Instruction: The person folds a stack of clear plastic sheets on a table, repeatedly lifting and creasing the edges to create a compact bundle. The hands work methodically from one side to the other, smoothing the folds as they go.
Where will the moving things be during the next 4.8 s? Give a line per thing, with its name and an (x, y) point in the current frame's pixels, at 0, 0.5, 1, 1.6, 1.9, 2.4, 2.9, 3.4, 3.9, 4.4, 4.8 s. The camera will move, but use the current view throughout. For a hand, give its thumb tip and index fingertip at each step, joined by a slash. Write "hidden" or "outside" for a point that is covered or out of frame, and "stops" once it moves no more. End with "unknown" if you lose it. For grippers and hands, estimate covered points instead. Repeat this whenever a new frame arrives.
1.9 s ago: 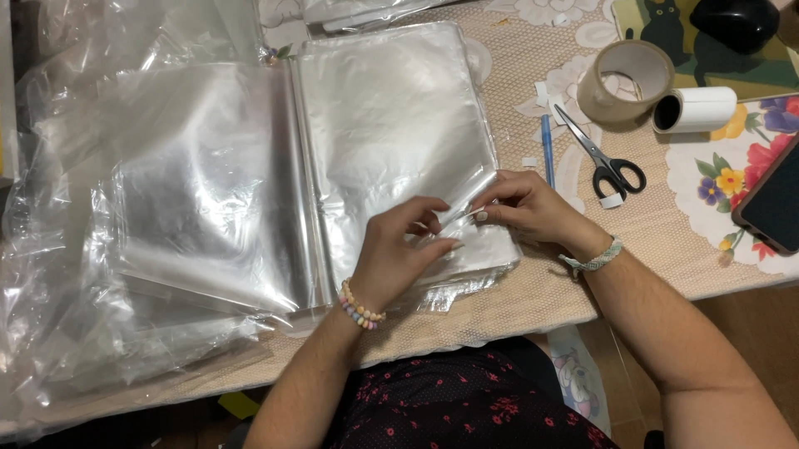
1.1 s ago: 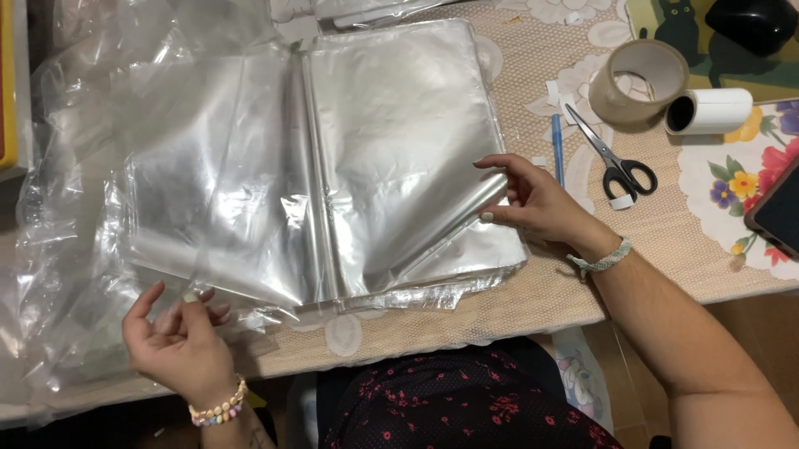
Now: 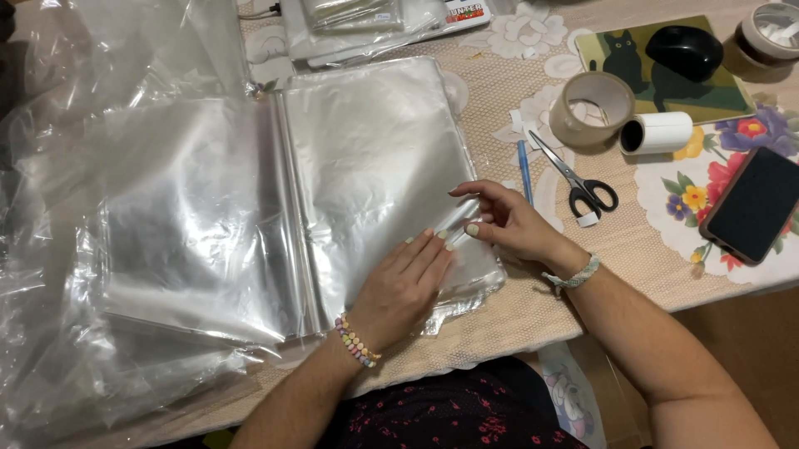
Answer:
left hand: (439, 280)/(450, 251) (431, 268)/(434, 242) (429, 265)/(434, 242) (429, 269)/(431, 240) (430, 269)/(434, 240) (429, 267)/(433, 241) (424, 267)/(436, 241) (432, 268)/(441, 248) (427, 271)/(429, 252) (388, 296)/(382, 285) (427, 294)/(427, 275)
right hand: (466, 226)/(452, 188) (494, 215)/(461, 181) (483, 230)/(459, 181) (491, 210)/(465, 178) (480, 217)/(468, 178) (474, 219)/(462, 194) (458, 232)/(454, 219) (447, 241)/(444, 242) (447, 248)/(433, 247) (448, 257)/(435, 251) (451, 262)/(436, 242)

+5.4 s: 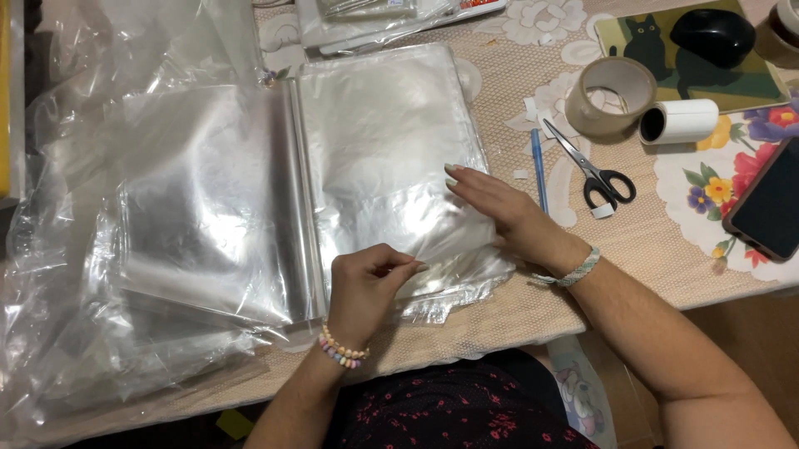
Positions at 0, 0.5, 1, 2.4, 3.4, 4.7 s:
left hand: (424, 266)/(415, 262) (376, 250)/(364, 238) (175, 321)/(153, 308) (395, 245)/(386, 215) (200, 282)/(133, 283) (160, 316)/(146, 311)
right hand: (457, 245)/(448, 185) (455, 245)/(450, 175) (465, 244)/(448, 185) (462, 239)/(460, 169) (469, 257)/(463, 247) (475, 267)/(460, 252)

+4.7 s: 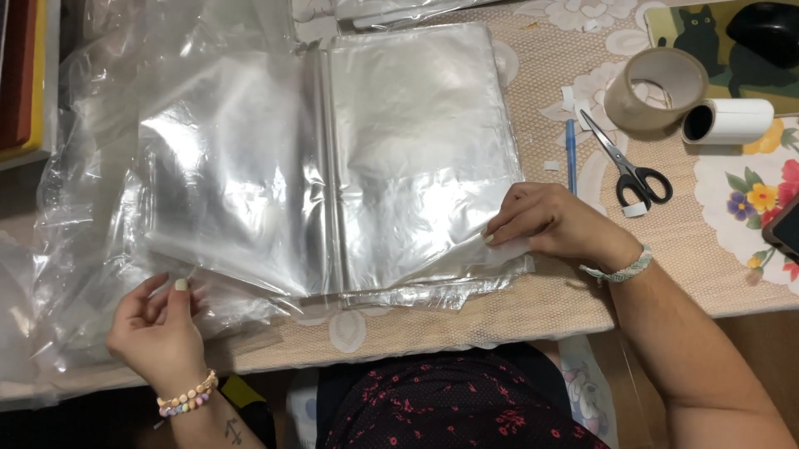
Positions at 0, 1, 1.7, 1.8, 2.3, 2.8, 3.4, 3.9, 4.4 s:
left hand: (183, 282)/(170, 275) (450, 262)/(474, 218) (427, 212)/(421, 206) (391, 194)/(386, 187) (180, 287)/(143, 270) (422, 255)/(424, 235) (455, 228)/(446, 221) (231, 244)/(198, 223) (174, 271)/(158, 263)
right hand: (501, 257)/(486, 241) (496, 241)/(485, 229) (499, 229)/(503, 228) (500, 229)/(503, 232) (497, 239)/(492, 230) (495, 231)/(484, 226) (493, 221)/(480, 205) (494, 241)/(483, 229) (496, 241)/(488, 234)

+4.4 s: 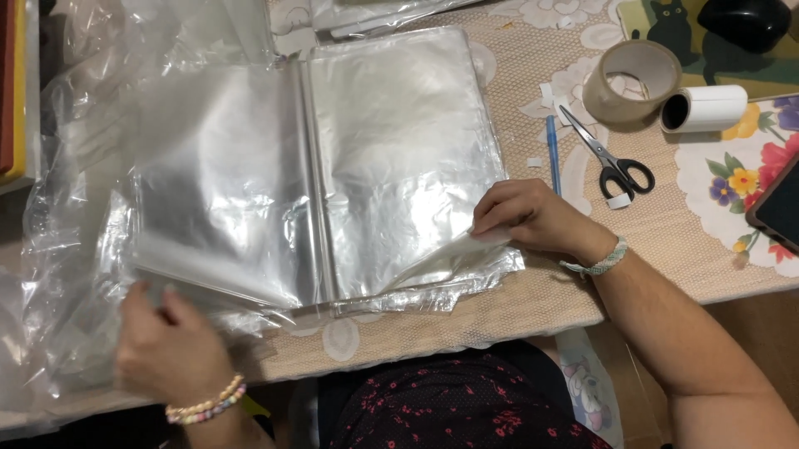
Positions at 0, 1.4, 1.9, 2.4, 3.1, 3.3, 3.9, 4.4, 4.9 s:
left hand: (161, 289)/(145, 282) (245, 249)/(201, 225) (293, 258)/(268, 242) (431, 228)/(437, 188) (276, 243)/(227, 209) (191, 291)/(143, 264) (396, 265)/(409, 241) (438, 238)/(443, 229) (399, 217)/(388, 215)
right hand: (481, 240)/(473, 234) (469, 233)/(464, 166) (473, 232)/(459, 178) (477, 231)/(470, 220) (473, 231)/(459, 222) (478, 236)/(465, 230) (476, 234)/(467, 233) (476, 235)/(457, 218) (473, 233)/(456, 209)

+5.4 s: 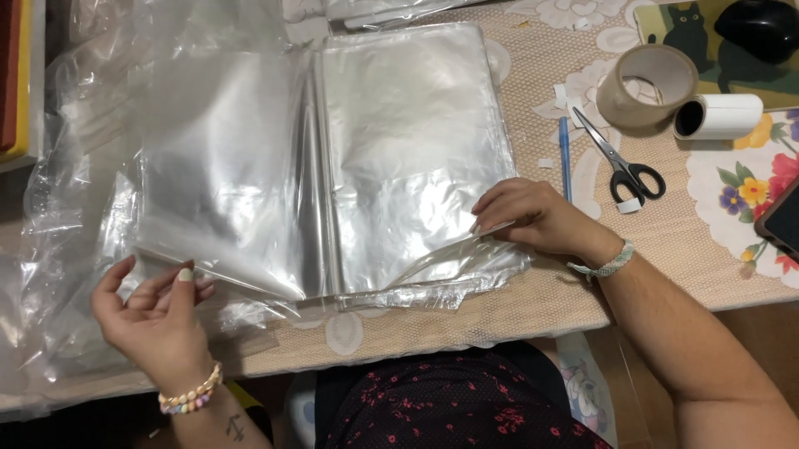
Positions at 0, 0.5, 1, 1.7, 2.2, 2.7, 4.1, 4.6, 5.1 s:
left hand: (187, 272)/(134, 262) (405, 263)/(405, 227) (455, 251)/(465, 242) (286, 224)/(264, 221) (201, 265)/(130, 265) (348, 241)/(324, 207) (359, 278)/(363, 257) (435, 245)/(440, 232) (389, 237)/(375, 221)
right hand: (489, 236)/(476, 230) (488, 233)/(476, 227) (488, 235)/(476, 228) (485, 238)/(471, 228) (489, 237)/(475, 231) (490, 238)/(475, 233) (483, 221)/(479, 217) (484, 226)/(470, 218) (484, 229)/(473, 226)

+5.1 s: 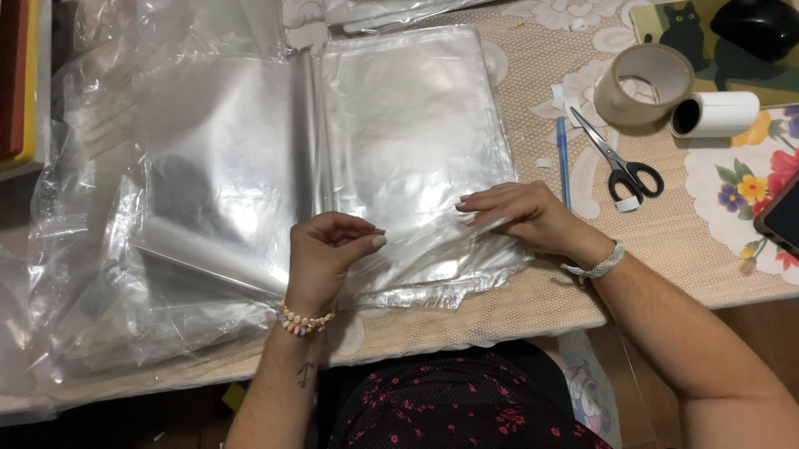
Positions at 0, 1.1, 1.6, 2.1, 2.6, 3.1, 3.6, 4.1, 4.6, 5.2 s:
left hand: (387, 239)/(373, 223) (177, 273)/(134, 266) (169, 299)/(93, 292) (419, 249)/(398, 201) (308, 217)/(276, 192) (166, 297)/(130, 297) (449, 267)/(445, 226) (431, 236)/(434, 231) (291, 232)/(258, 217) (175, 287)/(159, 270)
right hand: (482, 231)/(471, 228) (483, 238)/(471, 231) (483, 238)/(472, 233) (481, 235)/(471, 232) (480, 237)/(471, 234) (492, 237)/(473, 235) (479, 236)/(470, 231) (477, 231)/(462, 209) (479, 236)/(470, 233) (483, 234)/(473, 233)

